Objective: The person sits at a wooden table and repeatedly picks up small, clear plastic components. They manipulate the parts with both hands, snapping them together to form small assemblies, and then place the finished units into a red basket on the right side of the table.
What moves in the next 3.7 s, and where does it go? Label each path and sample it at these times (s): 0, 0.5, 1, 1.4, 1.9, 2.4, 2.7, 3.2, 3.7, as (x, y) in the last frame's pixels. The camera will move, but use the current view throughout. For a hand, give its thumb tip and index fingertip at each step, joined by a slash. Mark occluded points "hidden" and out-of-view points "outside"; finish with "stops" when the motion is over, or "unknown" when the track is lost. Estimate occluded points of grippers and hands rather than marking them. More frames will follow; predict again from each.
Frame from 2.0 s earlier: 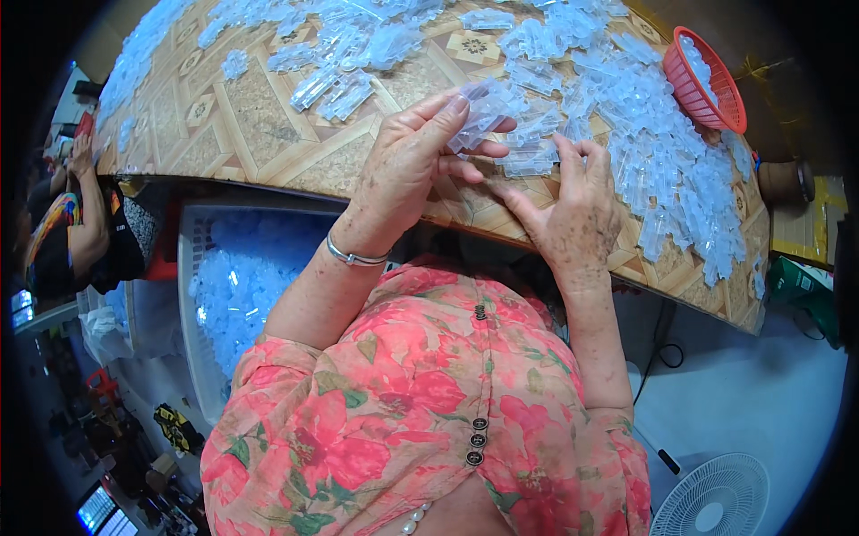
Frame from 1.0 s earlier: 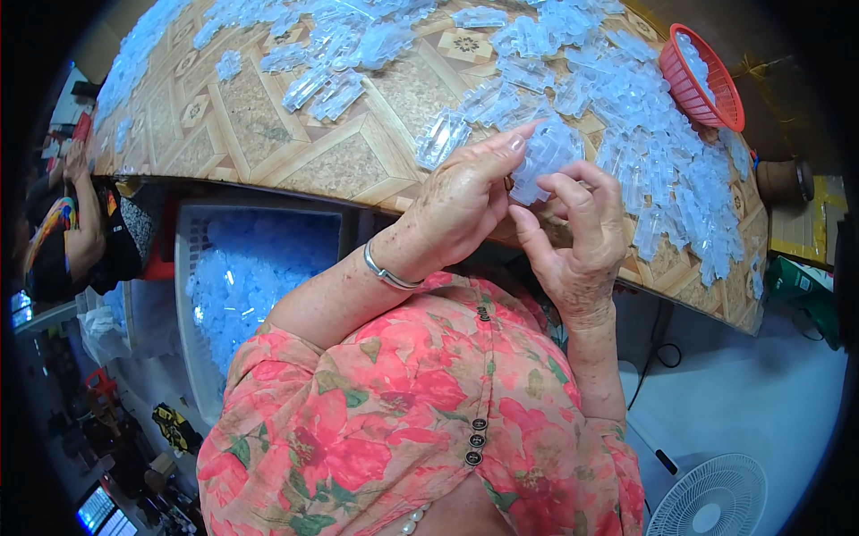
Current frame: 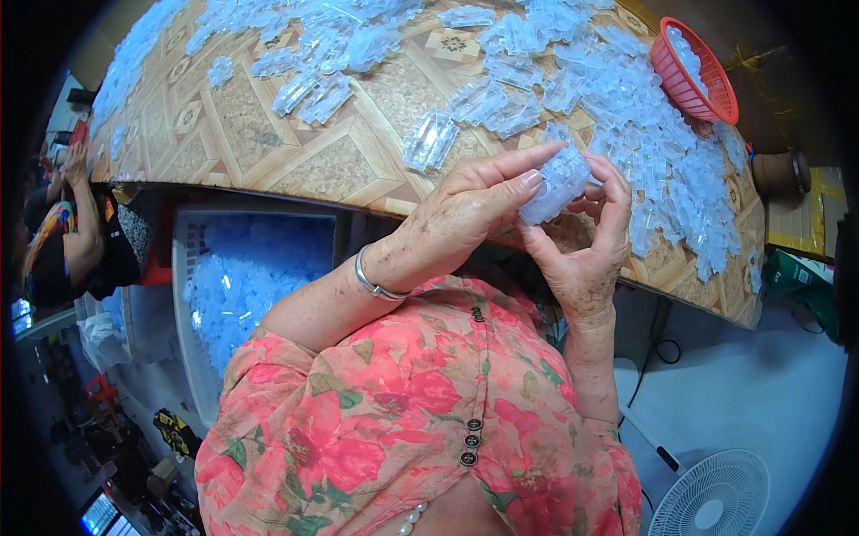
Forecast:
clear plastic shell half: (554, 185) (555, 190) (564, 191) (567, 195) (567, 195) (565, 197) (566, 199) (567, 204) (544, 219)
clear plastic shell half: (557, 188) (558, 193) (565, 194) (568, 198) (568, 198) (566, 200) (567, 202) (569, 206) (544, 221)
left hand: (538, 178)/(560, 150) (540, 181)/(563, 160) (556, 232)/(574, 152) (552, 213)/(573, 160) (557, 234)/(577, 158) (553, 237)/(576, 164) (556, 232)/(579, 164) (555, 240)/(582, 170) (527, 234)/(554, 193)
right hand: (524, 217)/(589, 157) (523, 222)/(587, 161) (517, 220)/(596, 174) (515, 221)/(598, 175) (521, 217)/(596, 181) (522, 218)/(596, 182) (520, 220)/(596, 186) (517, 225)/(598, 189) (540, 239)/(556, 194)

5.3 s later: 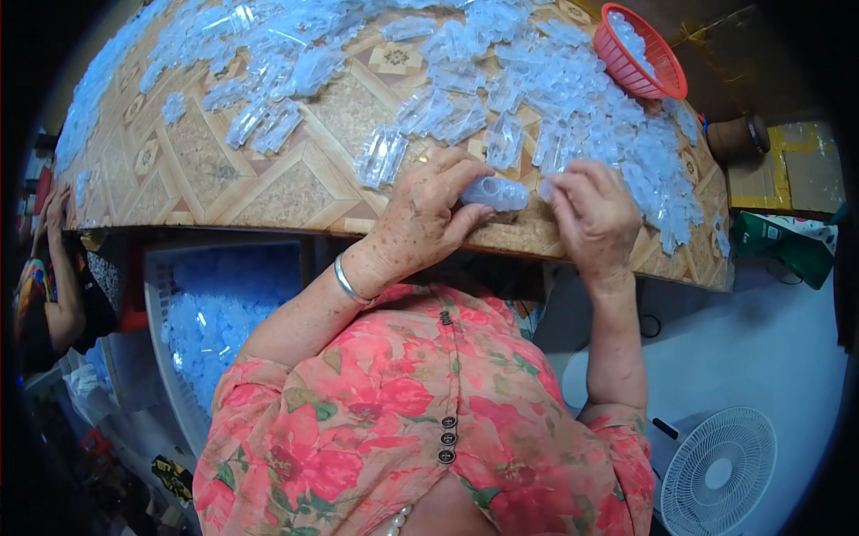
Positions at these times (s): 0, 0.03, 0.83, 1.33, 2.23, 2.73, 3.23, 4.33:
small round plastic cap: (546, 190) (540, 196) (532, 201) (536, 206) hidden hidden hidden hidden
left hand: (480, 212)/(490, 174) (479, 210)/(490, 173) (480, 209)/(489, 171) (482, 209)/(488, 170) (480, 206)/(490, 169) (494, 195)/(497, 171) (492, 191)/(509, 181) (231, 217)/(224, 203)
right hand: (569, 175)/(573, 168) (560, 188)/(561, 179) (531, 209)/(532, 190) (536, 216)/(540, 195) (493, 199)/(501, 169) (510, 185)/(505, 182) (499, 185)/(500, 192) (512, 188)/(505, 174)

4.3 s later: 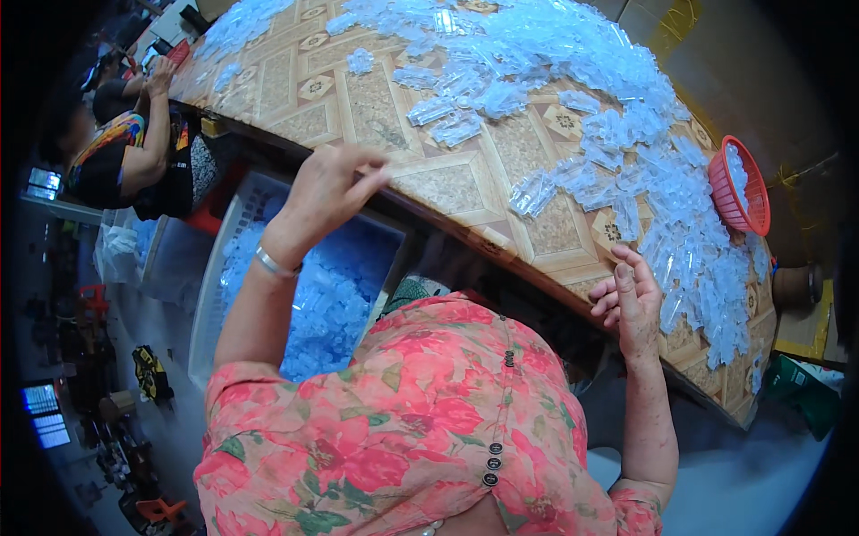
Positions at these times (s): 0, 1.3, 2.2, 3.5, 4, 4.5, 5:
clear plastic shell half: hidden hidden (547, 132) (582, 238) (584, 237) (586, 237) (611, 265)
clear plastic shell half: hidden hidden hidden hidden (557, 120) (554, 140) (576, 237)
left hand: (384, 176)/(381, 161) (626, 155)/(632, 138) (545, 120)/(545, 110) (529, 68)/(538, 47) (528, 120)/(542, 108) (538, 149)/(554, 132) (550, 231)/(587, 213)
right hand: (618, 261)/(612, 250) (618, 277)/(615, 262) (613, 283)/(617, 266) (579, 266)/(596, 248) (585, 264)/(600, 249) (588, 264)/(601, 247) (612, 296)/(626, 273)

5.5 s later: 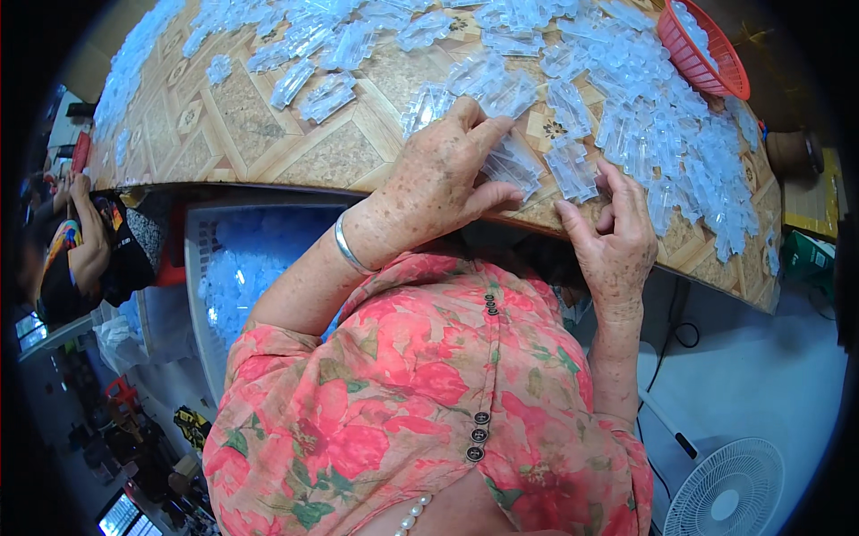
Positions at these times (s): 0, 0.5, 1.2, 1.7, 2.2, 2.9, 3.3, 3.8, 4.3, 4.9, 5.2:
clear plastic shell half: (572, 170) (585, 172) (584, 171) (609, 182) (608, 190) (583, 183) stops
clear plastic shell half: (510, 167) (507, 131) (561, 155) (543, 167) (557, 162) (557, 150) (557, 150) (557, 150) (557, 150) hidden hidden
clear plastic shell half: hidden hidden hidden hidden hidden hidden hidden (457, 9) (422, 18) (563, 155) (563, 164)
left hand: (513, 193)/(512, 123) (509, 146)/(508, 118) (536, 127)/(570, 140) (528, 161)/(537, 148) (541, 167)/(543, 118) (532, 144)/(538, 101) outside (445, 32)/outside (422, 24)/outside (553, 151)/(564, 119) (572, 186)/(580, 143)
right hand: (564, 207)/(596, 166) (569, 206)/(602, 173) (553, 195)/(601, 156) (641, 186)/(616, 155) (625, 178)/(615, 151) (561, 209)/(606, 155) (547, 212)/(598, 153) (551, 211)/(596, 154) (555, 216)/(599, 153) (542, 213)/(605, 132) (541, 206)/(596, 134)

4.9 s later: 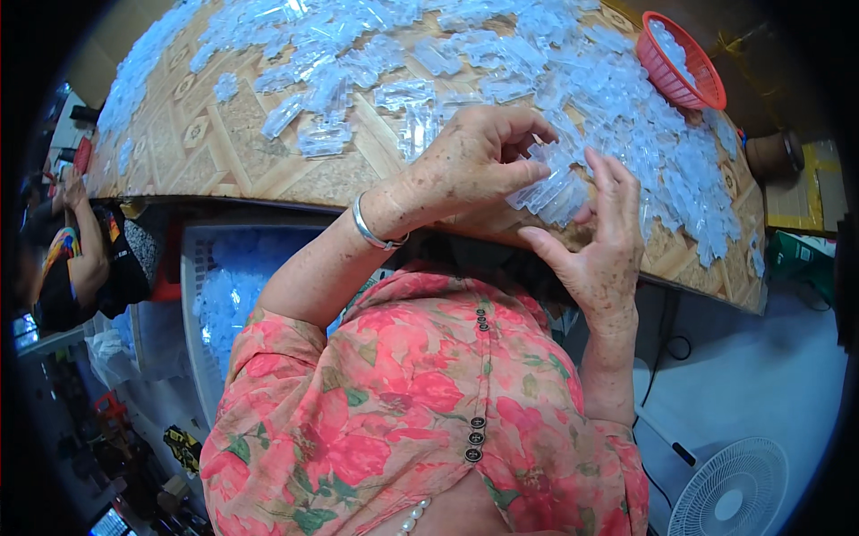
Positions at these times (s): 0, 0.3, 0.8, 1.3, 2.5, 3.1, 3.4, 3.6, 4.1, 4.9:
clear plastic shell half: (564, 201) (565, 199) (572, 197) (610, 180) (570, 181) (574, 188) (574, 188) (571, 189) (572, 189) (570, 196)
clear plastic shell half: (548, 174) (548, 182) (515, 156) (550, 181) (565, 177) (571, 185) (572, 185) (568, 187) stops
left hand: (539, 170)/(548, 141) (556, 202)/(563, 162) (496, 125)/(525, 142) (536, 165)/(556, 155) (541, 171)/(563, 139) (550, 188)/(571, 154) (551, 192)/(573, 153) (548, 187)/(570, 153) (551, 189)/(574, 155) (556, 221)/(572, 163)
right hand: (529, 229)/(585, 150) (528, 223)/(578, 153) (552, 221)/(602, 177) (577, 197)/(635, 174) (541, 217)/(594, 169) (543, 222)/(600, 156) (542, 221)/(601, 156) (538, 222)/(598, 159) (538, 220)/(599, 159) (541, 222)/(601, 171)

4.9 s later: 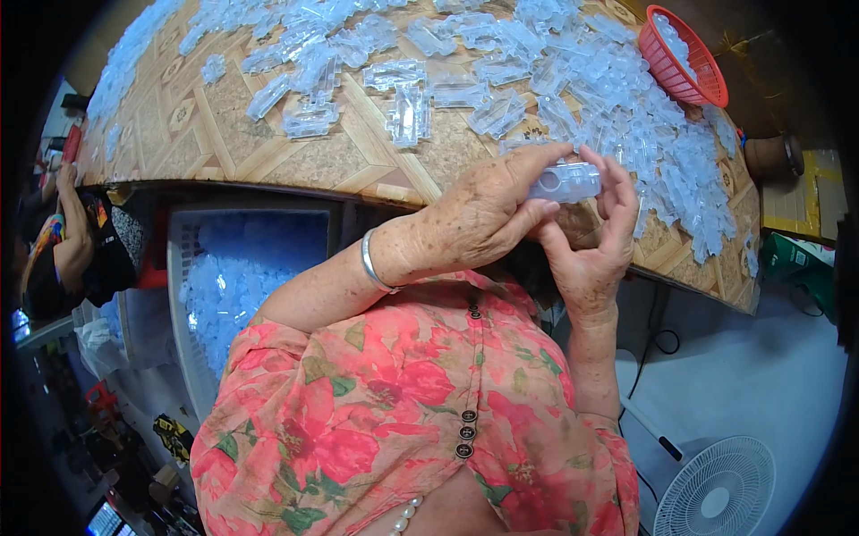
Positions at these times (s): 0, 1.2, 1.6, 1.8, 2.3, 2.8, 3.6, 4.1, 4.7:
clear plastic shell half: (565, 184) (545, 179) (539, 176) (541, 176) (538, 175) (539, 179) (540, 173) (543, 189) (542, 192)
clear plastic shell half: (564, 181) (545, 176) (539, 174) (541, 174) (538, 172) (539, 176) (540, 170) (543, 187) (541, 190)
small round plastic cap: hidden hidden (642, 146) (584, 192) (584, 195) hidden hidden hidden hidden
left hand: (549, 209)/(568, 149) (526, 194)/(550, 153) (526, 191)/(540, 146) (525, 192)/(542, 147) (526, 191)/(537, 149) (526, 192)/(536, 158) (535, 180)/(527, 147) (540, 173)/(552, 171) (537, 178)/(549, 169)
right hand: (533, 209)/(598, 159) (640, 108)/(644, 94) (631, 144)/(634, 138) (592, 194)/(593, 183) (580, 208)/(588, 184) (542, 186)/(548, 161) (562, 180)/(566, 165) (549, 167)/(547, 177) (546, 170)/(547, 179)

